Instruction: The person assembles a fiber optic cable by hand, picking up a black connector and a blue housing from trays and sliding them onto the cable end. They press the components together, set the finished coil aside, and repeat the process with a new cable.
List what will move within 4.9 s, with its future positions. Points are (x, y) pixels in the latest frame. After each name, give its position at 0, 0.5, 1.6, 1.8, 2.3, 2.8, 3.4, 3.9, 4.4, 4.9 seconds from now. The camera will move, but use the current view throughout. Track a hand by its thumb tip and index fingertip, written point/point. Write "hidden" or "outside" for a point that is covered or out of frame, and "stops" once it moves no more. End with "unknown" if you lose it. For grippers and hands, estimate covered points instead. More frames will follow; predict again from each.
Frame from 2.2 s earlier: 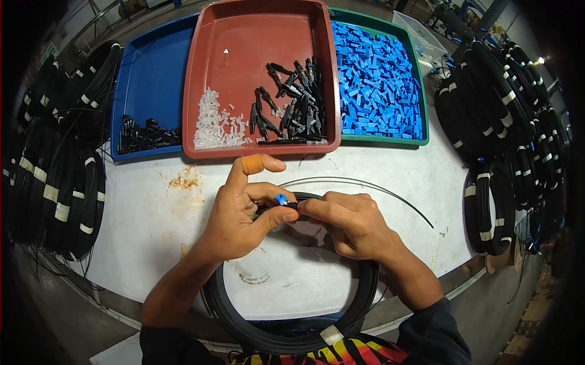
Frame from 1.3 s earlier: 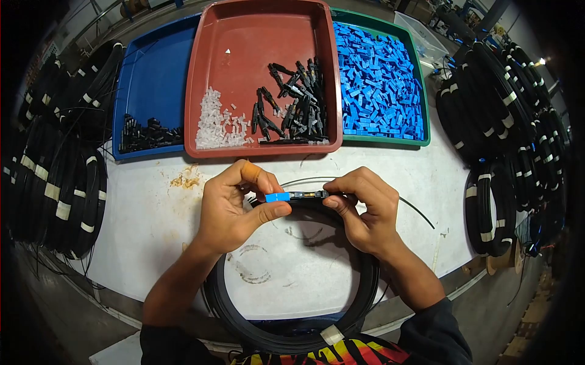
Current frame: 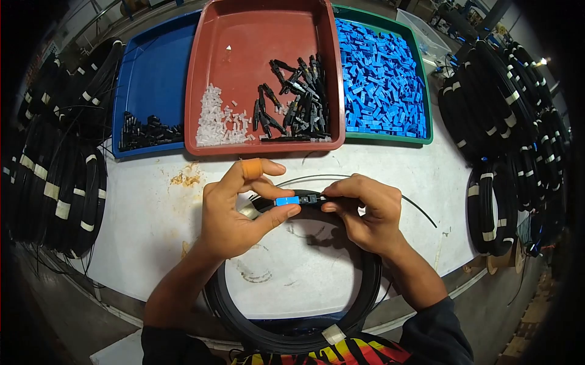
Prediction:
blue and black fiber connector: (298, 200) (299, 214) (302, 221) (304, 221) (299, 209) (304, 214) (307, 220) (305, 213) (301, 206) (295, 206)
left hand: (293, 210)/(281, 172) (295, 223)/(286, 178) (296, 232)/(278, 196) (298, 233)/(281, 203) (297, 217)/(293, 202) (300, 225)/(300, 216) (304, 231)/(304, 226) (302, 223)/(300, 217) (296, 216)/(291, 212) (291, 215)/(284, 208)
right hand: (321, 207)/(328, 194) (339, 213)/(334, 212) (344, 213)/(337, 215) (347, 212)/(340, 215) (329, 214)/(329, 207) (323, 222)/(324, 215) (319, 230)/(320, 219) (317, 222)/(318, 212) (314, 216)/(317, 201) (309, 211)/(308, 205)

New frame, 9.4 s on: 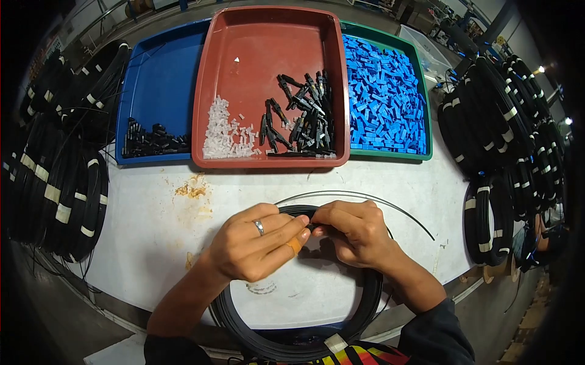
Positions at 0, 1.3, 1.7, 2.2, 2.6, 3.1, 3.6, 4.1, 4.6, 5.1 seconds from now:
right hand: (321, 231)/(316, 219) (325, 228)/(316, 210) (328, 235)/(319, 218) (324, 228)/(315, 213) (329, 233)/(321, 218) (327, 227)/(321, 221) (325, 230)/(322, 223) (326, 230)/(324, 224) (332, 236)/(321, 227) (323, 234)/(322, 225)

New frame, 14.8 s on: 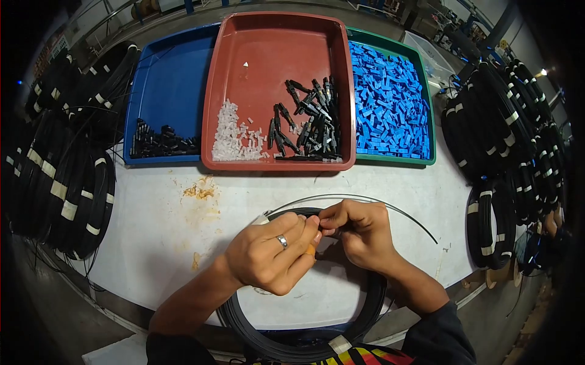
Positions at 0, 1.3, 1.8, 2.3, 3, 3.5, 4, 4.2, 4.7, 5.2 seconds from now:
blue and black fiber connector: hidden hidden hidden hidden hidden hidden (304, 219) (305, 222) (301, 201) (300, 203)
left hand: (307, 236)/(309, 234) (313, 238)/(307, 237) (313, 235)/(305, 226) (312, 235)/(308, 232) (313, 232)/(308, 232) (311, 230)/(304, 235) (307, 226)/(299, 191) (312, 229)/(293, 190) (301, 245)/(277, 178) (245, 356)/(211, 316)
right hand: (335, 230)/(327, 226) (338, 240)/(332, 230) (334, 234)/(330, 227) (334, 237)/(332, 229) (332, 238)/(327, 224) (337, 233)/(328, 222) (328, 219)/(334, 191) (328, 220)/(343, 181) (323, 228)/(329, 189) (327, 238)/(328, 194)

